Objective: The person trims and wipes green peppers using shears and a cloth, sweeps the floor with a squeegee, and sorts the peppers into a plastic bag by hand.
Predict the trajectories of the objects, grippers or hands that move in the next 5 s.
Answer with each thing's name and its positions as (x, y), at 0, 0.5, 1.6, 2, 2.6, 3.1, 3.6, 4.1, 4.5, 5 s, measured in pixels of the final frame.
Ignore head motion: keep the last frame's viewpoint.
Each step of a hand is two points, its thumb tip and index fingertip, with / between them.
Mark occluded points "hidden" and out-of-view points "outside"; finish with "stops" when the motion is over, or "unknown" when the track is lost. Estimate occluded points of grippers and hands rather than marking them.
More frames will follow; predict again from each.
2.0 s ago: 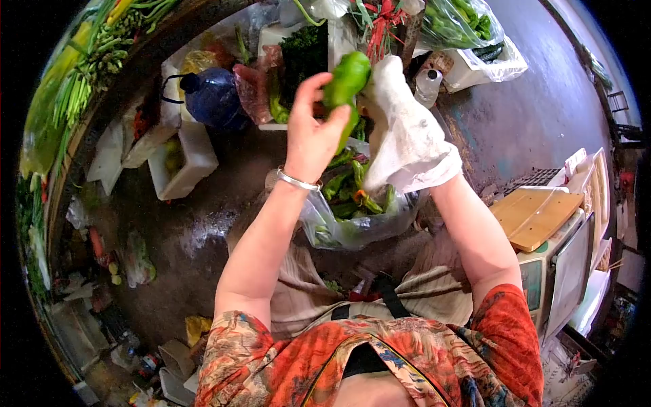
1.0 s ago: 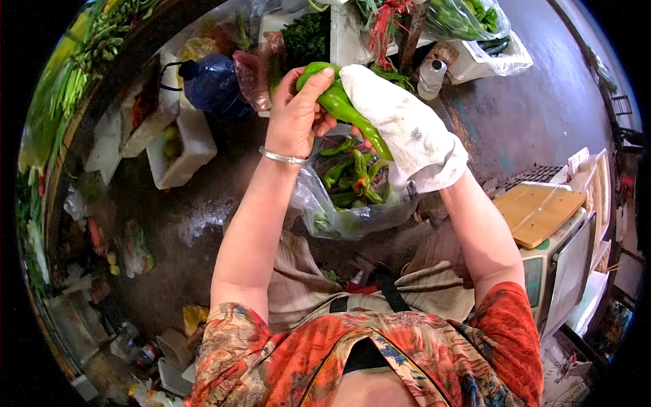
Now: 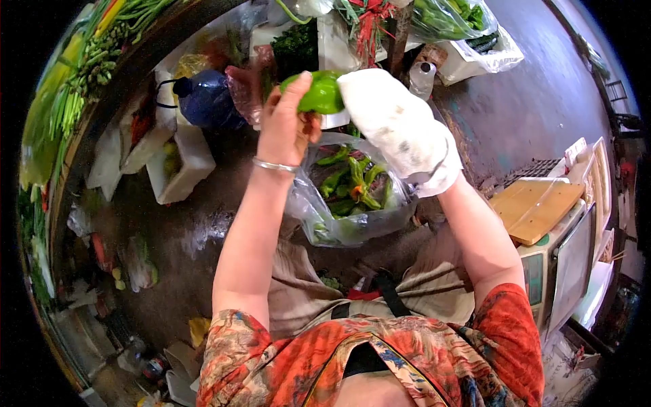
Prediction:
large green pepper: (323, 94) (319, 102) (344, 86) (480, 19) hidden hidden hidden hidden hidden hidden
stained white cloth: (401, 128) (408, 134) (440, 126) (494, 96) (463, 29) (448, 131) (441, 165) (429, 169) (429, 168) (422, 164)
left hand: (307, 77)/(315, 83) (289, 82)/(297, 94) (288, 71)/(318, 80) (307, 81)/(329, 88) (323, 95)/(338, 99) (310, 106)/(321, 107) (339, 196)/(341, 189) (315, 253)/(313, 250) (318, 237)/(322, 234) (313, 225)/(317, 219)
right hand: (375, 122)/(350, 87) (379, 123)/(361, 82) (408, 85)/(387, 78) (505, 49)/(486, 48) (450, 10)/outside (420, 126)/(426, 90) (409, 174)/(406, 139) (412, 179)/(402, 146) (414, 181)/(401, 148) (413, 178)/(396, 147)

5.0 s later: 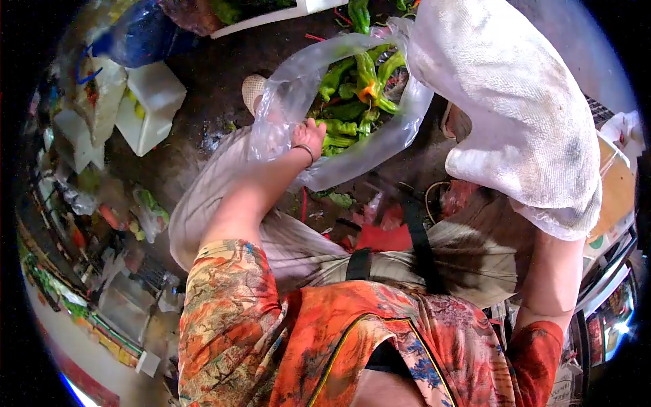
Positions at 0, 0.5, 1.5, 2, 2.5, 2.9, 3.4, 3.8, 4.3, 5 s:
stained white cloth: (514, 114) (532, 128) (532, 110) (523, 117) (504, 97) (528, 104) (632, 147) hidden hidden hidden
light green wrinkled pepper: (339, 127) (352, 144) outside (113, 123) (186, 24) (333, 263) hidden hidden hidden hidden
left hand: (314, 140)/(318, 131) (337, 117)/(325, 120) (231, 17)/outside (172, 1)/outside (364, 54)/outside (387, 79)/outside unknown
right hand: (484, 131)/(459, 61) (490, 121)/(479, 54) (485, 64)/outside (463, 85)/outside (434, 83)/(426, 56) (461, 85)/(481, 51) unknown

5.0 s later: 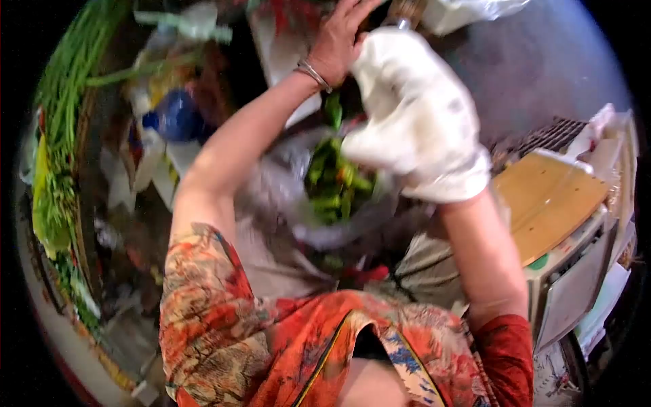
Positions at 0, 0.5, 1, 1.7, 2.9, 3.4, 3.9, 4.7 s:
stained white cloth: (417, 117) (397, 192) (392, 184) (398, 179) (407, 187) (407, 189) (407, 189) (384, 195)
long-stemmed green pepper: hidden (319, 165) (319, 165) (319, 165) (319, 165) (319, 165) (316, 160) (300, 158)
clear plastic bag of peppers: (334, 185) (334, 185) (324, 187) (335, 187) (333, 188) (335, 192) (320, 203) (320, 203)
left hand: (380, 39)/(388, 1) (306, 222)/(308, 210) (300, 233)/(311, 223) (329, 204)/(329, 198) (372, 243)/(374, 231) (322, 241)/(323, 236) (304, 172)/(305, 158) (282, 173)/(284, 151)
right hand: (356, 149)/(363, 93) (365, 176)/(371, 125) (384, 182)/(393, 141) (395, 191)/(405, 154) (399, 200)/(411, 163) (400, 201)/(412, 165) (400, 200)/(411, 162) (360, 189)/(366, 145)

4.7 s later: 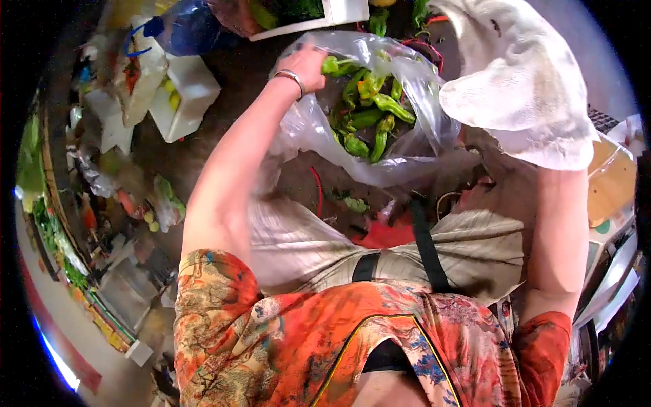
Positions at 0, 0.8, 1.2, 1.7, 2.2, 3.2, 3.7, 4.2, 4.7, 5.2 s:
stained white cloth: (521, 90) (481, 48) (463, 57) (465, 56) (489, 44) (443, 87) (427, 110) (258, 33) (228, 8) (247, 3)
long-stemmed green pepper: (341, 67) outside outside outside outside hidden hidden hidden hidden hidden
left hand: (317, 79)/(322, 55) outside outside outside outside (385, 85)/outside (340, 102)/(350, 77) (198, 31)/(197, 22) (177, 8)/outside outside
right hand: (489, 73)/(501, 20) (427, 68)/outside (377, 77)/outside (370, 102)/outside (459, 21)/outside (423, 107)/(382, 51) (406, 137)/(352, 99) (393, 98)/(400, 85) (391, 101)/(394, 85) (429, 87)/(428, 77)

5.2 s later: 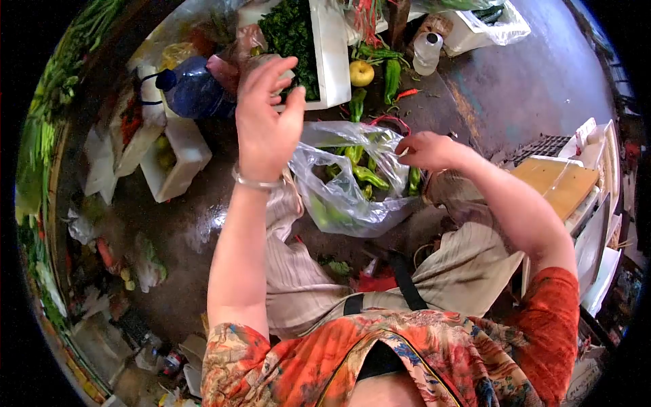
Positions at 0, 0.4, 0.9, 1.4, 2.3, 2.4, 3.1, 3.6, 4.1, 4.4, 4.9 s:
dark green pepper: (357, 104) (357, 104) (371, 100) (385, 77) (379, 65) (378, 59) (376, 54) (376, 54) hidden hidden hidden
long glossy green pepper: (392, 80) (392, 80) (392, 80) (395, 73) (389, 62) (388, 55) (381, 53) stops
left hand: (298, 90)/(292, 61) (320, 113)/(322, 88) (339, 122)/(342, 102) (346, 126)/(349, 107) (350, 119)/(353, 101) (351, 122)/(354, 104) (355, 142)/(357, 121) (351, 172)/(360, 146) (344, 181)/(358, 156) (335, 179)/(354, 160) (332, 180)/(350, 163)
right hand: (403, 162)/(402, 153) (362, 108)/(374, 117) (370, 111)/(377, 112) (383, 85)/(397, 85) (387, 74)/(396, 65) (386, 65)/(392, 54) (403, 99)/(390, 86) (403, 96)/(404, 88) (386, 66)/(387, 64) (382, 61)/(381, 60) (384, 64)/(384, 59)

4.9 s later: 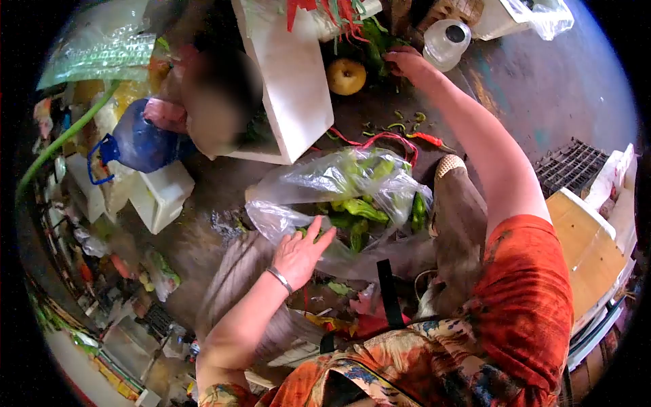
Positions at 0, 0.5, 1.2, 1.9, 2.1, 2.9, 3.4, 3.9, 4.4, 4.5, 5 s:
long glossy green pepper: (376, 49) (387, 104) (236, 398) outside outside outside outside outside outside outside outside
left hand: (309, 255)/(331, 230) (309, 265)/(325, 244) (273, 335)/(280, 307) (245, 342)/(242, 318) (256, 369)/(212, 330) (255, 365)/(231, 347) (306, 339)/(276, 337) (313, 366)/(284, 343) (307, 346)/(289, 340) (310, 346)/(293, 340) (315, 346)/(302, 335)
right hand: (381, 60)/(382, 50) (403, 119)/(395, 117) (350, 348)/(342, 337) (312, 371)/(299, 356) (328, 366)/(312, 378) (327, 364)/(326, 353) (300, 398)/(289, 388) outside/(334, 384) (334, 360)/(315, 352) (335, 361)/(322, 351) (332, 361)/(321, 353)

